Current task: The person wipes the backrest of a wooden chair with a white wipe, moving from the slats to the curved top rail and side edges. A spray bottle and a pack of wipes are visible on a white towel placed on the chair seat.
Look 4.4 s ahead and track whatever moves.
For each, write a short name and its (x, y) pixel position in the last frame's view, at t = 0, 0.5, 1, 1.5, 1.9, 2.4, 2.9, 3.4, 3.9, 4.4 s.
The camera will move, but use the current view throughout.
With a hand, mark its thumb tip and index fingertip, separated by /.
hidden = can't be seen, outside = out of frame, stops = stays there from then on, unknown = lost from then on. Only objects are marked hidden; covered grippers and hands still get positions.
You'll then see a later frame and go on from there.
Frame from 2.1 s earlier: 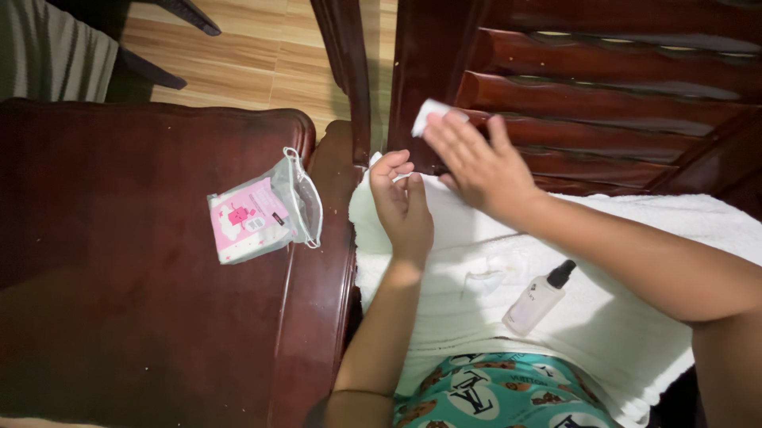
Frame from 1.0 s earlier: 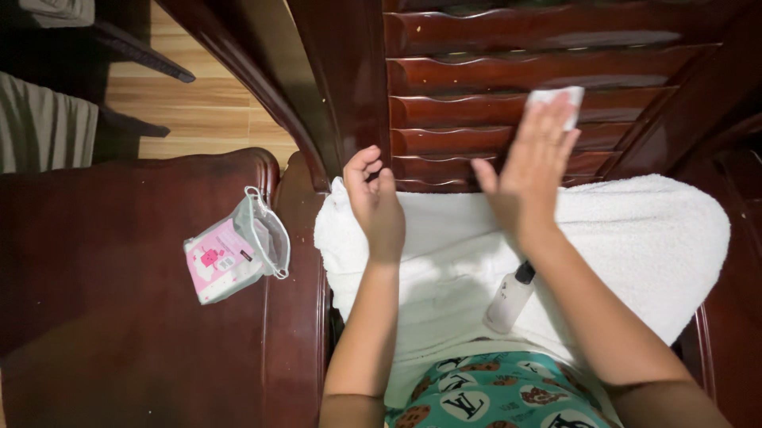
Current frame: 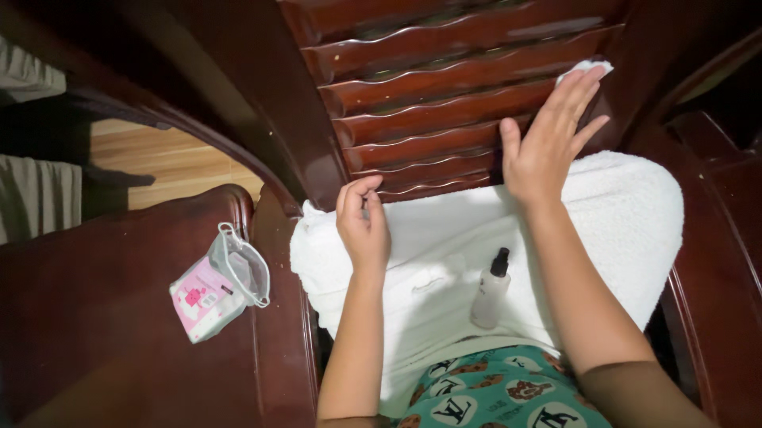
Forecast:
small white wipe: (586, 73) (600, 49) outside (536, 99) (449, 134) (571, 115) (429, 139) (361, 174) (375, 174) (364, 172)
left hand: (371, 192)/(379, 181) (373, 192)/(380, 184) (371, 192)/(378, 184) (375, 191)/(383, 185) (375, 194)/(382, 186) (370, 194)/(373, 183) (348, 201)/(320, 182) (347, 201)/(322, 182) stops
right hand: (498, 119)/(571, 78) (507, 97)/(584, 57) (515, 68)/(596, 18) (463, 146)/(518, 100) (407, 194)/(440, 137) (495, 157)/(559, 112) (404, 211)/(419, 145) (385, 223)/(357, 184) (402, 220)/(371, 184) (404, 208)/(368, 180)

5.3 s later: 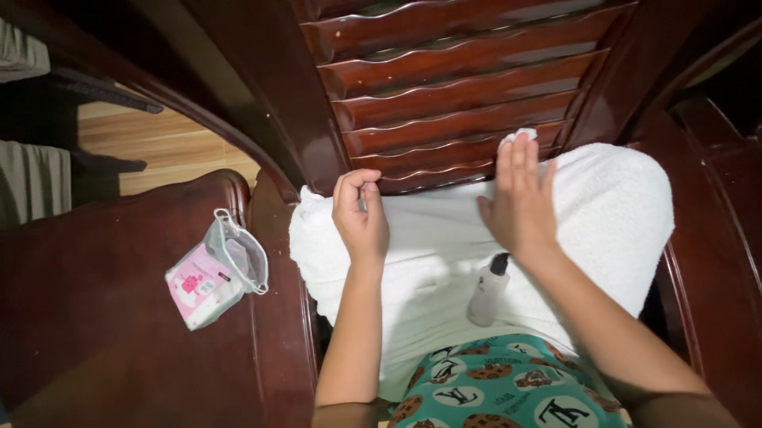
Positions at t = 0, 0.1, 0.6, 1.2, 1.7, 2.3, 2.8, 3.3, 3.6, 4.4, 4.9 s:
small white wipe: (519, 139) (501, 139) (496, 137) (562, 120) (550, 126) (547, 136) (654, 40) (604, 127) (669, 39) (616, 125) (682, 5)
left hand: (370, 181)/(375, 176) (374, 181)/(379, 176) (432, 187)/(431, 154) (478, 173)/(482, 143) (526, 161)/(538, 142) (530, 148)/(555, 129) (616, 77)/(661, 36) (557, 156)/(607, 132) (592, 117)/(670, 53) (570, 154)/(610, 135) (598, 80)/(689, 15)
right hand: (478, 200)/(504, 141) (467, 203)/(487, 145) (456, 199)/(489, 141) (532, 156)/(554, 118) (547, 146)/(548, 114) (653, 131)/(659, 103) (668, 126)/(673, 100) (675, 124)/(682, 99) (687, 125)/(695, 99) (690, 129)/(699, 104) (690, 131)/(699, 107)

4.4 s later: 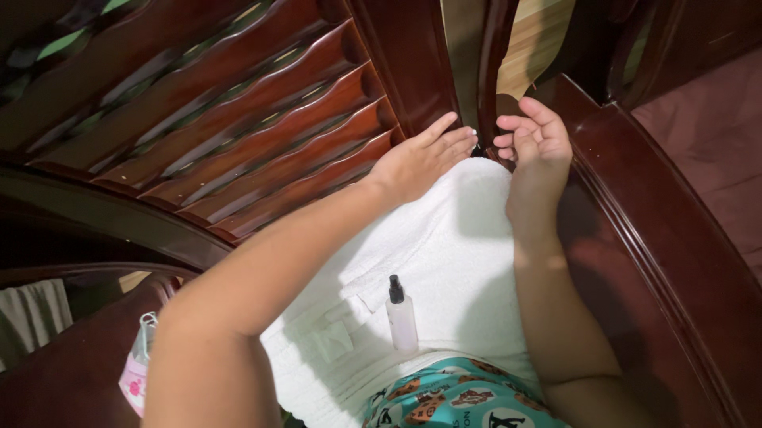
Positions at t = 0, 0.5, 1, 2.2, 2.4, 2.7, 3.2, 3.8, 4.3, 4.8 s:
small white wipe: (472, 134) (443, 33) (440, 111) hidden hidden (442, 59) (444, 103) (446, 72) (448, 44) (461, 137)
left hand: (439, 173)/(471, 144) (413, 112)/(445, 43) (424, 169)/(443, 119) unknown
right hand: (522, 127)/(523, 102) (523, 129)/(524, 104) (521, 129)/(521, 106) (497, 138)/(493, 119) stops

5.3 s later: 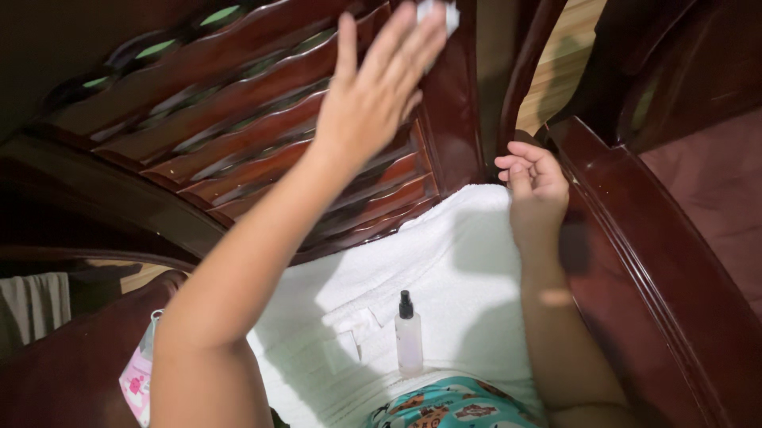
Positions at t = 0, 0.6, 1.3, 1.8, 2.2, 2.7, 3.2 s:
small white wipe: (439, 17) (470, 34) (510, 61) (526, 67) (535, 71) (444, 185) (367, 282)
left hand: (416, 94)/(433, 34) (433, 88)/(464, 42) (489, 91)/(505, 60) unknown
right hand: (515, 164)/(512, 147) (516, 164)/(512, 149) (513, 163)/(508, 149) (514, 163)/(509, 146) (515, 161)/(510, 144) (516, 157)/(509, 141) (488, 172)/(492, 173)

